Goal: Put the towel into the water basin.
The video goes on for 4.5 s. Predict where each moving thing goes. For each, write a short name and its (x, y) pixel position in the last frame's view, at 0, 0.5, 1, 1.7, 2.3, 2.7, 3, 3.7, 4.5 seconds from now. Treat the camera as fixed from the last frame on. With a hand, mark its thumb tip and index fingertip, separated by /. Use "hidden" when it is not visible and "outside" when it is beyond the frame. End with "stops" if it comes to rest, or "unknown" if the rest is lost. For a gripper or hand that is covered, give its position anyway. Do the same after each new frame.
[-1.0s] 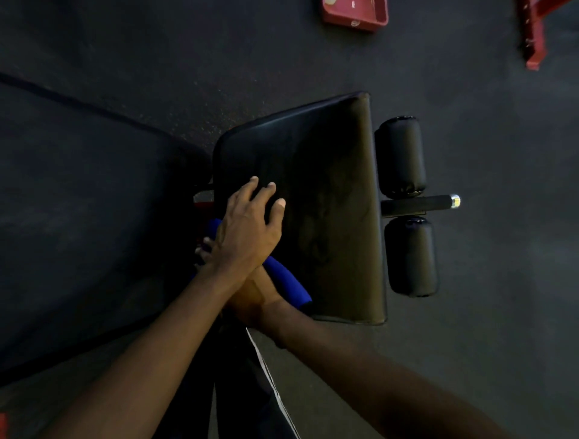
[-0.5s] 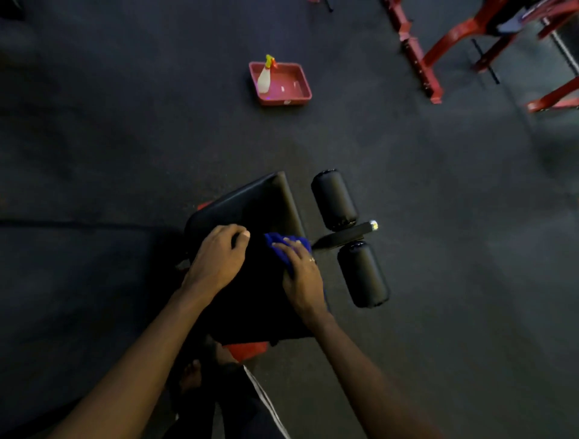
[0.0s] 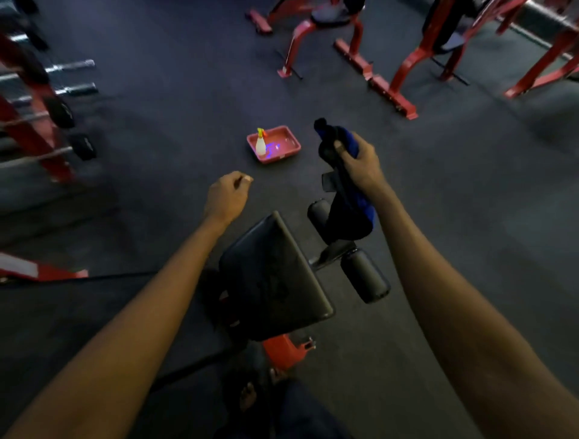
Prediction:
blue and black towel: (346, 186) (431, 169) (419, 138) (395, 80) (392, 41) (371, 14) outside (305, 7) (278, 125)
left hand: (246, 179)/(249, 183) (326, 150)/(324, 156) (313, 146)/(312, 148) (335, 82)/(331, 91) (336, 40)/(332, 45) (320, 2)/(318, 8) outside outside (267, 108)/(269, 108)
right hand: (335, 146)/(335, 139) (428, 123)/(421, 114) (408, 93)/(401, 85) (390, 37)/(378, 37) (388, 4)/(380, 3) outside outside outside (282, 122)/(281, 121)

